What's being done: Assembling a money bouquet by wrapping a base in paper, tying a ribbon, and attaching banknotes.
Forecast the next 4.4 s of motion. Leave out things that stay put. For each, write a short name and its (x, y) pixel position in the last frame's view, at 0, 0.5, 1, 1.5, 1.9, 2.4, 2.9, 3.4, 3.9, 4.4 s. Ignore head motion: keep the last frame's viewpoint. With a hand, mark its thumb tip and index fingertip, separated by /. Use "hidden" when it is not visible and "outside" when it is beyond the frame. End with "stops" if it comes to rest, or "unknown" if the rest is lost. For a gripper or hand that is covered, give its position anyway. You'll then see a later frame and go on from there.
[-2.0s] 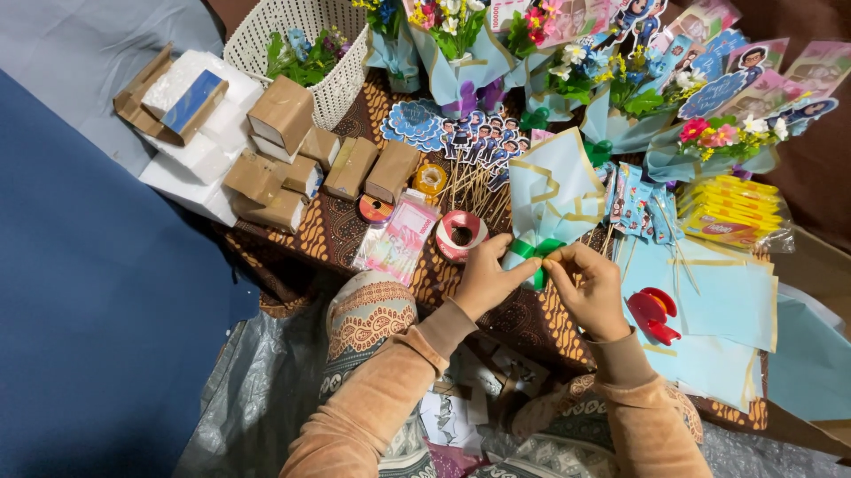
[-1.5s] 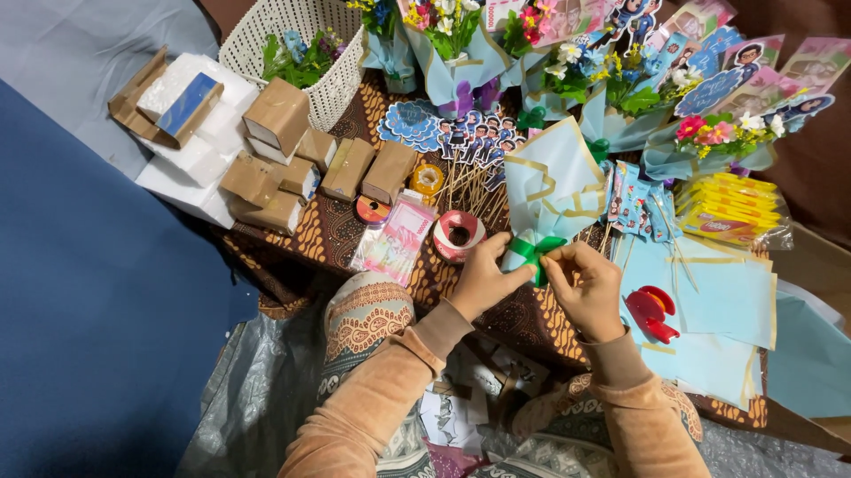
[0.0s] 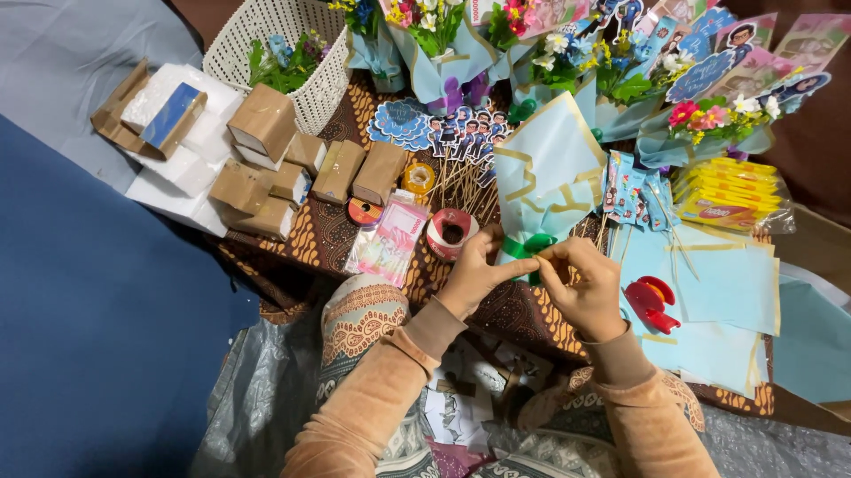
light blue paper bouquet base with green ribbon: (545, 189) (538, 173) (548, 182) (555, 201) (537, 186) (568, 176) (538, 184) (658, 179) (563, 245) (504, 208)
left hand: (541, 266)/(522, 238) (538, 257)/(520, 224) (540, 263)/(521, 226) (524, 278)/(526, 247) (534, 259)/(520, 233) (512, 244)/(522, 237) (532, 264)/(524, 242) (512, 255)/(505, 230) (523, 305)/(525, 259) (508, 280)/(499, 233)
right hand: (541, 254)/(541, 261) (537, 253)/(559, 250) (552, 261)/(581, 235) (553, 280)/(561, 262) (532, 271)/(543, 246) (549, 263)/(558, 250) (535, 273)/(539, 242) (591, 251)/(606, 226) (550, 309)/(548, 280) (614, 263)/(628, 228)

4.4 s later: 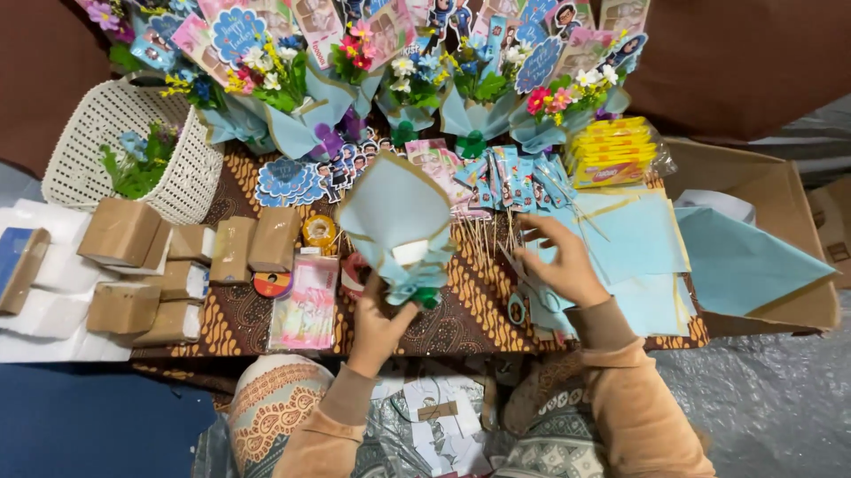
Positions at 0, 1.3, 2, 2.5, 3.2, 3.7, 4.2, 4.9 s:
light blue paper bouquet base with green ribbon: (399, 232) (340, 195) (409, 223) (448, 236) (430, 222) (455, 232) (456, 229) (504, 258)
pink banknote on a stick: hidden hidden (434, 149) (453, 131) (626, 102) (520, 139) (518, 145) (577, 174)
left hand: (425, 301)/(402, 259) (404, 254)/(355, 225) (449, 289)/(412, 251) (447, 303)/(414, 248) (445, 301)/(423, 249) (463, 320)/(460, 280) (466, 321)/(460, 280) (476, 328)/(471, 287)
right hand: (516, 253)/(519, 216) (492, 216)/(492, 212) (450, 219)/(460, 214) (489, 239)/(489, 226) (539, 210)/(537, 192) (479, 249)/(475, 234) (475, 259)/(475, 242) (549, 210)/(555, 216)

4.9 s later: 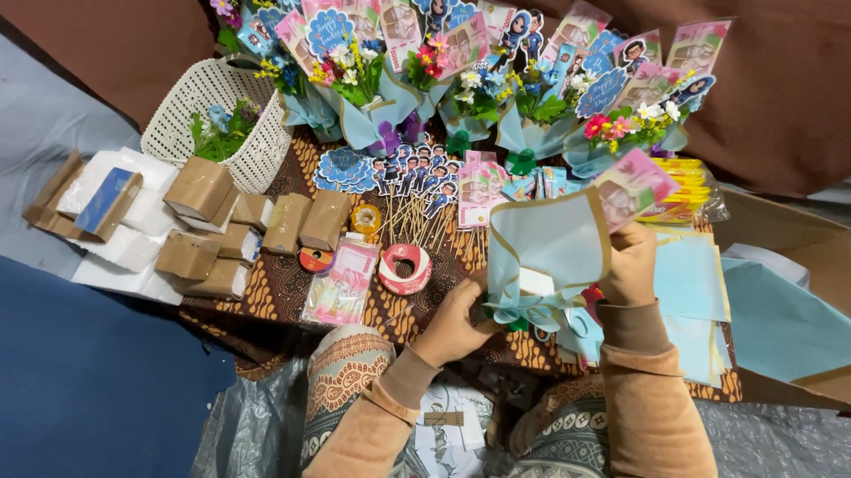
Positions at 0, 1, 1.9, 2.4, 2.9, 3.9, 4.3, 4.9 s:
light blue paper bouquet base with green ribbon: (543, 263) (559, 286) (532, 271) (531, 269) (530, 262) (530, 267) (531, 266) (526, 257)
pink banknote on a stick: (625, 194) (688, 215) (721, 218) (706, 213) (695, 207) (663, 209) (655, 213) (640, 202)
left hand: (506, 325)/(507, 286) (503, 335)/(503, 266) (503, 319)/(498, 272) (504, 317)/(500, 278) (503, 318)/(500, 288) (499, 317)/(502, 288) (498, 317)/(502, 284) (501, 316)/(500, 278)
right hand: (593, 224)/(598, 231) (641, 250)/(648, 233) (671, 246)/(675, 237) (664, 244)/(672, 237) (651, 240)/(657, 239) (621, 240)/(626, 239) (620, 244)/(624, 242) (590, 261)/(600, 230)

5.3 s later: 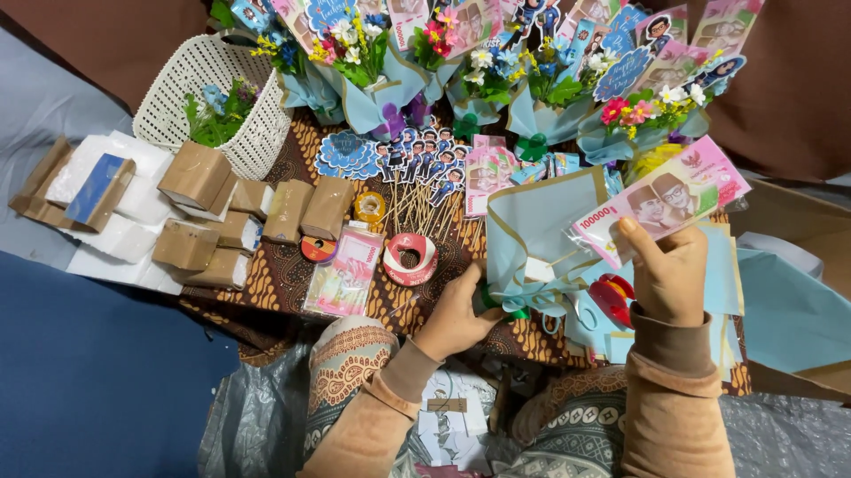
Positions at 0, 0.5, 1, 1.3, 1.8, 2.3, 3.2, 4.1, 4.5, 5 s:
light blue paper bouquet base with green ribbon: (540, 250) (539, 247) (536, 245) (540, 254) (550, 264) stops
pink banknote on a stick: (658, 202) (658, 203) (658, 202) (680, 208) (722, 218) (720, 217) (679, 204) (646, 206) (633, 206) (635, 210)
left hand: (506, 314)/(502, 270) (500, 308)/(500, 270) (497, 303)/(495, 264) (493, 302)/(495, 262) (493, 310)/(503, 269) (501, 317)/(511, 273) (499, 318)/(511, 281) (509, 323)/(517, 272) (505, 325)/(518, 285) (513, 320)/(517, 291)
right hand: (630, 227)/(631, 225) (644, 218)/(648, 214) (638, 223)/(646, 215) (652, 229)/(660, 218) (683, 237)/(686, 234) (676, 236)/(682, 236) (650, 229)/(659, 221) (619, 227)/(629, 215) (609, 228)/(618, 218) (606, 232)/(611, 230)

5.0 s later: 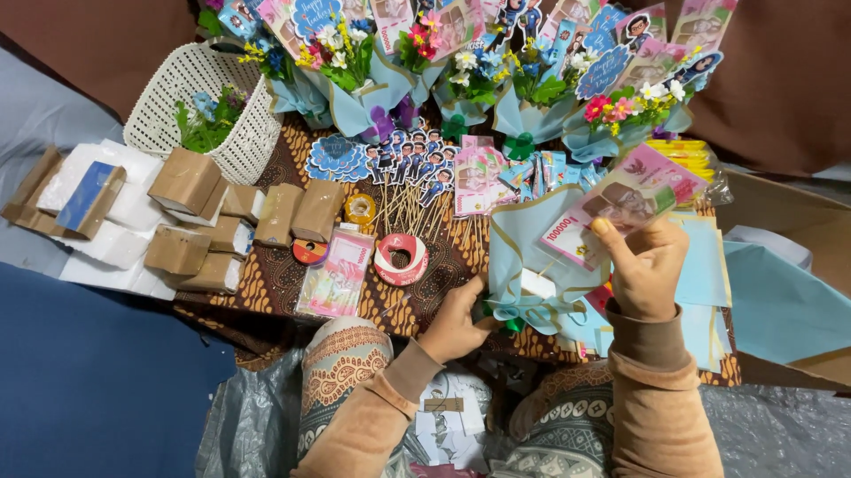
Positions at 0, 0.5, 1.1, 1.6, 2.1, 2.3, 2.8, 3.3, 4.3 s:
light blue paper bouquet base with green ribbon: (543, 270) (539, 265) (558, 288) (554, 285) (544, 287) (544, 291) (536, 282) (529, 276) (532, 276)
pink banknote on a stick: (621, 207) (617, 206) (634, 227) (629, 222) (619, 217) (614, 223) (605, 213) (597, 215) (593, 225)
left hand: (506, 319)/(509, 290) (509, 319)/(511, 291) (517, 346)/(523, 314) (514, 348)/(515, 301) (509, 350)/(496, 260) (508, 353)/(496, 262) (506, 342)/(507, 295) (503, 325)/(501, 301) (503, 335)/(503, 300)
right hand: (594, 230)/(599, 228) (590, 225)/(595, 223) (675, 240)/(607, 170) (595, 236)/(607, 208) (612, 228)/(610, 225) (607, 232)/(604, 234) (592, 230)/(594, 222) (579, 223)/(581, 234) (600, 226)/(598, 241)

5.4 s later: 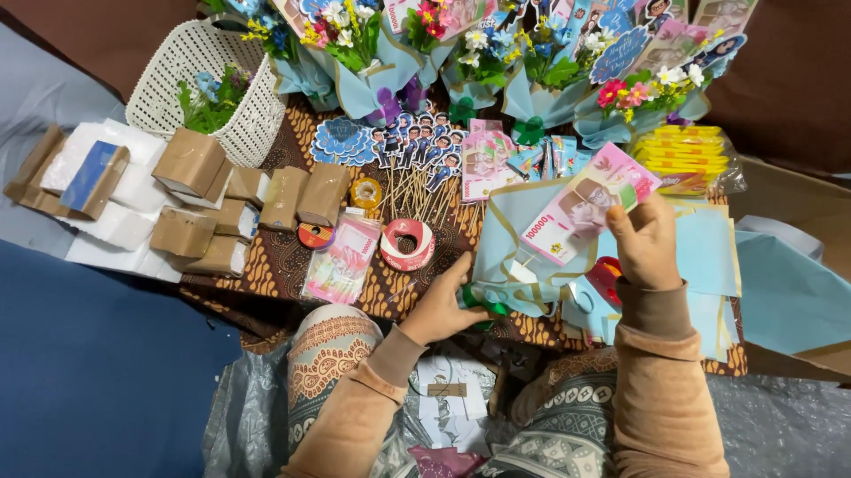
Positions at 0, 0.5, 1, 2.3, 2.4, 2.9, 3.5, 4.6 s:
light blue paper bouquet base with green ribbon: (528, 252) (378, 187) (367, 185) (451, 200) (456, 203) (476, 209) (491, 214) (523, 251)
pink banknote on a stick: (590, 203) (349, 98) (328, 113) (470, 114) (482, 117) (515, 133) (531, 148) (568, 209)
pink banknote on a stick: (487, 162) (487, 162) (487, 162) (523, 123) (571, 124) (629, 142) (652, 136) (689, 161)
left hand: (498, 317)/(490, 263) (435, 244)/(409, 219) (434, 236)/(410, 221) (472, 270)/(445, 228) (473, 267)/(446, 229) (476, 270)/(455, 234) (481, 277)/(464, 235) (494, 302)/(487, 253)
right hand: (615, 210)/(606, 193) (565, 215)/(565, 204) (502, 215)/(505, 211) (532, 225)/(529, 216) (541, 221)/(541, 213) (598, 184)/(587, 202) (634, 182)/(634, 169) (637, 214)/(654, 204)

